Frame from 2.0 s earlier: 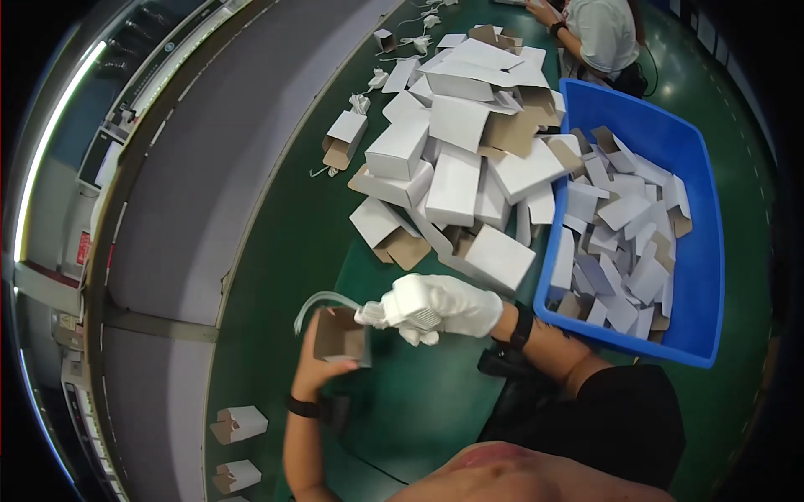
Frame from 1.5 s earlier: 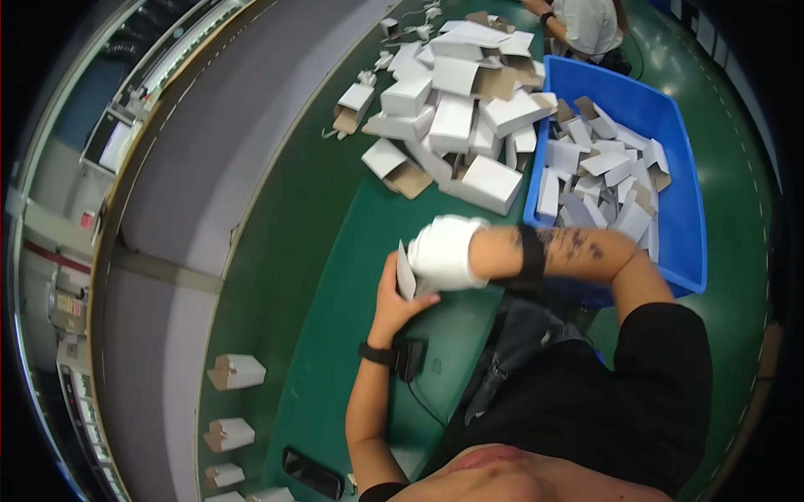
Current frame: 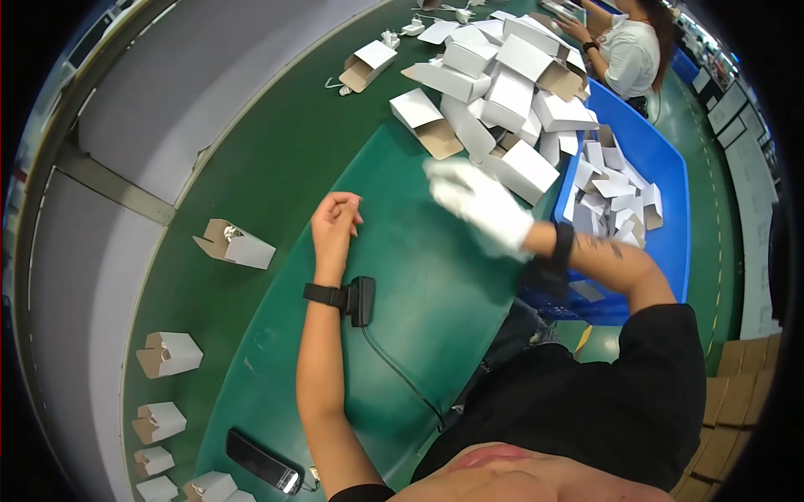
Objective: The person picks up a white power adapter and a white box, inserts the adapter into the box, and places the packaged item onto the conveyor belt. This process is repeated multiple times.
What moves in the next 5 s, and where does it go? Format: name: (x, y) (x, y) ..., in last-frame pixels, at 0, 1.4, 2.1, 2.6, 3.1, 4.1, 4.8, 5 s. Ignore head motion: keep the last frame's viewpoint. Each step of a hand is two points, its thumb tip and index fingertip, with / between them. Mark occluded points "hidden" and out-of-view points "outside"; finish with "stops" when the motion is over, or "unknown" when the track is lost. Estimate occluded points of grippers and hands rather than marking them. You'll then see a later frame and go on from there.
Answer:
white cardboard box: (367, 65) (367, 65) (367, 65) (367, 65) (367, 65) (330, 129) (246, 183) (254, 184)
white power adapter: (391, 39) (382, 41) (262, 72) (342, 217) (355, 178) (401, 170) (414, 164) (422, 160)
left hand: (350, 197)/(360, 202) (367, 214)/(370, 218) (279, 187)/(299, 163) (318, 195)/(313, 180) (317, 172)/(355, 153) (363, 134)/(344, 91) (268, 172)/(231, 156) (277, 183)/(260, 170)
right hand: (438, 196)/(430, 179) (379, 50)/(382, 41) (274, 37)/(267, 65) (363, 229)/(371, 206) (410, 170)/(377, 161) (448, 145)/(429, 138) (450, 146)/(446, 127) (477, 156)/(444, 135)

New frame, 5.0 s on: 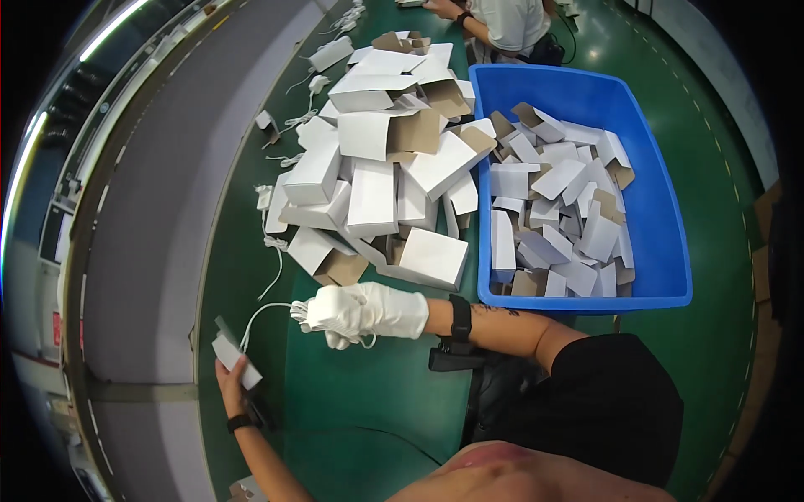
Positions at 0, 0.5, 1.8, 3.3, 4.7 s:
white cardboard box: (236, 358) (368, 377) (254, 403) (255, 497) (255, 497)
white cardboard box: (278, 203) (278, 203) (278, 203) (278, 203) (220, 334)
white power adapter: (329, 309) (360, 367) (252, 414) hidden hidden
white power adapter: (264, 196) (264, 196) (232, 274) (324, 372) (362, 294)
left hand: (248, 360)/(232, 349) (382, 396)/(346, 365) (285, 423)/(247, 407) (257, 400)/(251, 379) (242, 310)/(220, 307)
right hand: (346, 322)/(313, 311) (370, 382)/(352, 363) (233, 358)/(238, 343) (309, 422)/(295, 415) (351, 323)/(332, 301)

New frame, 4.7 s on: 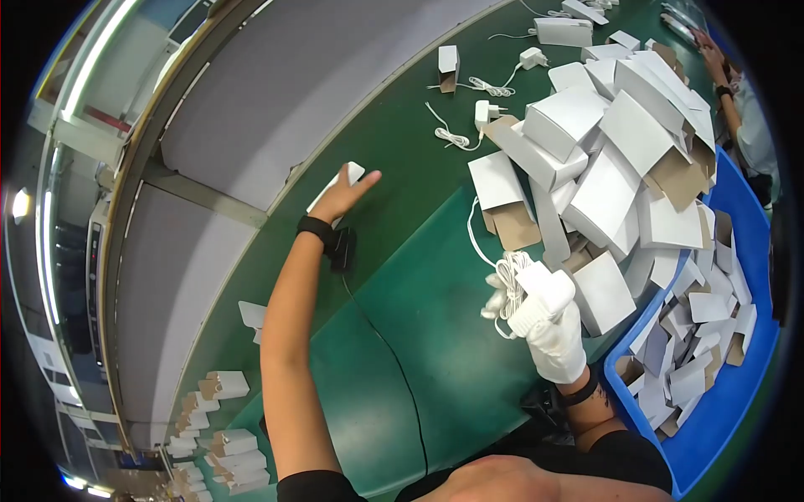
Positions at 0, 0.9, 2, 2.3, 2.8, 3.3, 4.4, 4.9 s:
white cardboard box: (337, 191) (406, 345) (239, 371) stops
white cardboard box: (447, 65) (447, 65) (447, 65) (447, 65) (447, 65) (447, 65) (360, 262) (346, 278)
white power adapter: (540, 286) (450, 318) (289, 290) (289, 290) hidden hidden hidden hidden
white power adapter: (485, 113) (485, 113) (469, 119) (418, 122) (393, 310) (488, 278) (532, 268) (494, 311)
left hand: (375, 182)/(351, 162) (425, 367)/(428, 291) (301, 285)/(271, 262) (311, 304)/(313, 275) (319, 283)/(337, 275) (435, 240)/(449, 208) (416, 222)/(382, 166) (353, 300)/(342, 256)
right hand: (525, 319)/(504, 264) (449, 358)/(443, 310) (457, 141)/(471, 139) (407, 128)/(401, 128) (397, 326)/(380, 298) (471, 296)/(473, 264) (521, 285)/(528, 245) (515, 304)/(472, 299)

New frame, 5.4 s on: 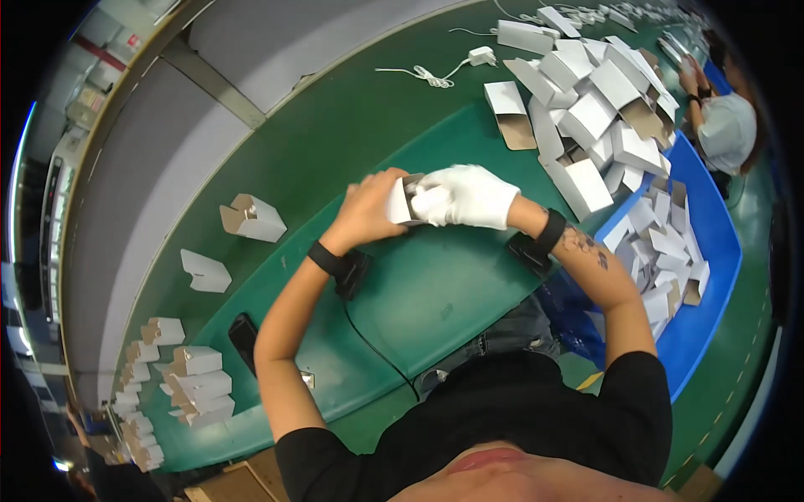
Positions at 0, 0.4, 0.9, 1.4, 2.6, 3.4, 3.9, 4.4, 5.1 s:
white cardboard box: (404, 201) (408, 196) (312, 157) (267, 198) stops
white cardboard box: (509, 113) (509, 113) (509, 113) hidden (516, 118) (466, 162) (461, 197) (459, 187) (449, 192)
white power adapter: (430, 201) (369, 175) (306, 151) (296, 144) hidden hidden hidden hidden hidden
white power adapter: (481, 56) (481, 56) (472, 56) (461, 52) (569, 218) (566, 237) (485, 199) (490, 198) (482, 190)
left hand: (398, 223)/(405, 182) (429, 221)/(412, 168) (319, 148)/(292, 133) (370, 137)/(366, 124) (481, 114)/(511, 93) (437, 170)/(449, 141) (461, 222)/(466, 175) (452, 198)/(452, 169) (440, 205)/(446, 170)
right hand: (437, 207)/(425, 187) (421, 194)/(415, 188) (457, 51)/(474, 55) (468, 64)/(472, 60) (575, 209)/(552, 201) (595, 234)/(551, 221) (489, 196)/(478, 175) (500, 215)/(495, 210) (487, 200)/(482, 191)

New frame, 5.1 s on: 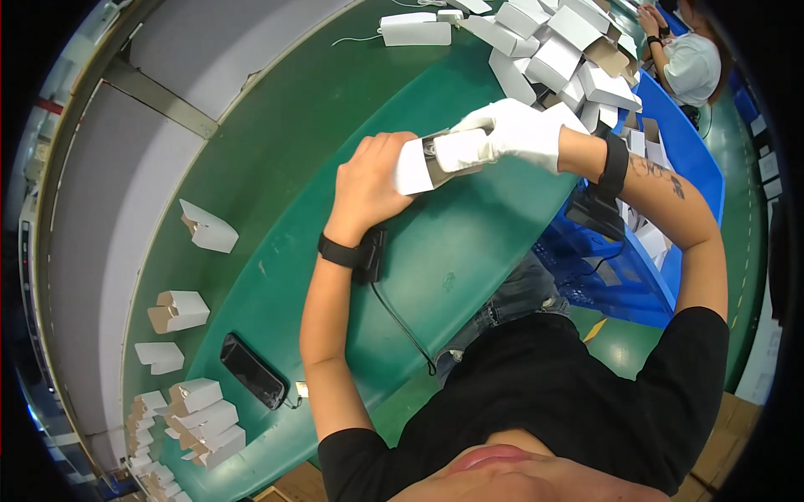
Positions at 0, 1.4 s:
white cardboard box: (421, 163) (284, 129)
left hand: (414, 180)/(413, 137) (268, 123)/(244, 117)
right hand: (471, 159)/(460, 152) (451, 31)/(463, 28)

